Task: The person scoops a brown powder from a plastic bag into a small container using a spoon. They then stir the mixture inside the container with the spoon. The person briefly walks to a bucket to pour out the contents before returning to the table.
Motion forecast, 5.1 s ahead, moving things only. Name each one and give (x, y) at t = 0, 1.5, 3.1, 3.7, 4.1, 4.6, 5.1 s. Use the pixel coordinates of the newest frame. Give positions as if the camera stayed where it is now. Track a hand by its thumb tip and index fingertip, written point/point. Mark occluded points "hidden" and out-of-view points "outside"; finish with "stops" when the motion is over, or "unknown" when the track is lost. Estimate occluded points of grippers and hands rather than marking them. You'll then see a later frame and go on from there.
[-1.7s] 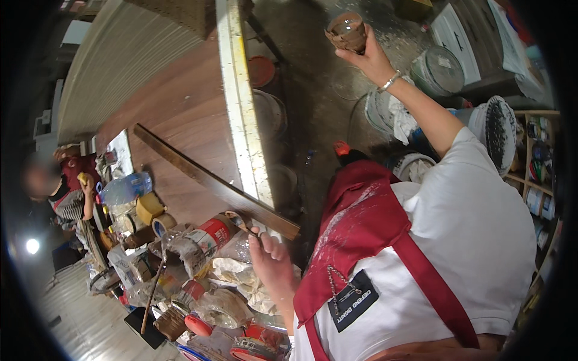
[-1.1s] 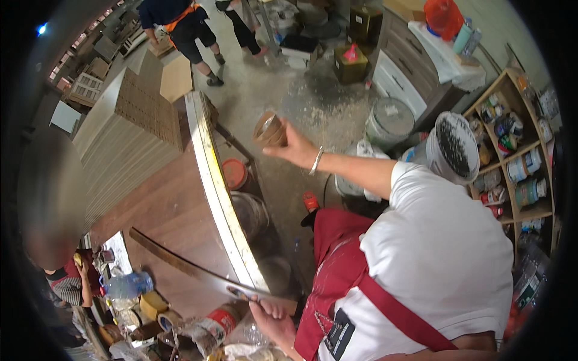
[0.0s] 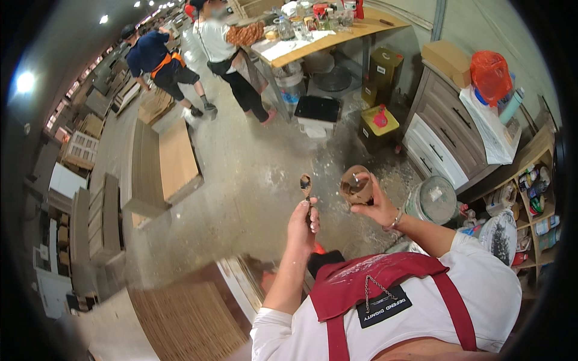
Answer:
small brown-stained plastic cup: (358, 186) (241, 78) (297, 74) (295, 77) (293, 73) (301, 78) (304, 70)
metal spoon: (306, 190) (199, 141) (223, 129) (225, 127) (225, 127) (228, 127) (225, 122)
left hand: (305, 203)/(314, 202) (199, 141)/(202, 142) (223, 129)/(226, 130) (224, 127)/(228, 128) (225, 127)/(228, 128) (227, 127)/(231, 127) (225, 122)/(228, 122)
right hand: (351, 210)/(358, 177) (237, 83)/(244, 75) (299, 74)/(302, 68) (295, 75)/(295, 74) (296, 70)/(294, 68) (302, 71)/(301, 68) (305, 71)/(309, 69)

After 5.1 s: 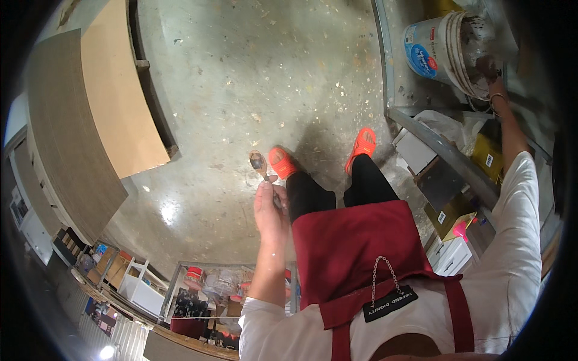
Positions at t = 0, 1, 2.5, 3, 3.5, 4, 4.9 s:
small brown-stained plastic cup: (486, 69) (278, 320) (311, 349) (323, 353) outside outside outside
metal spoon: (262, 170) outside outside (358, 360) (373, 359) outside outside
left hand: (266, 183)/(275, 178) outside outside (364, 359)/(363, 358) (371, 358)/(371, 357) outside outside
right hand: (488, 79)/(493, 80) (292, 317)/(307, 308) (321, 347)/(326, 341) (327, 352)/(327, 349) outside outside outside

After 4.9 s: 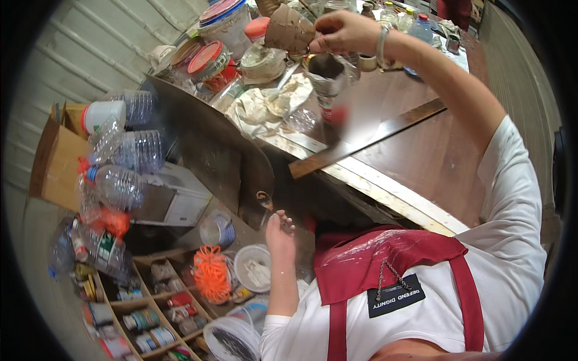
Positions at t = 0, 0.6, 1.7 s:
small brown-stained plastic cup: (289, 31) (255, 49) (248, 54)
metal spoon: (267, 204) (209, 190) (294, 99)
left hand: (274, 217)/(280, 213) (213, 197)/(218, 194) (273, 122)/(279, 114)
right hand: (307, 49)/(313, 48) (260, 60)/(270, 54) (294, 121)/(295, 122)

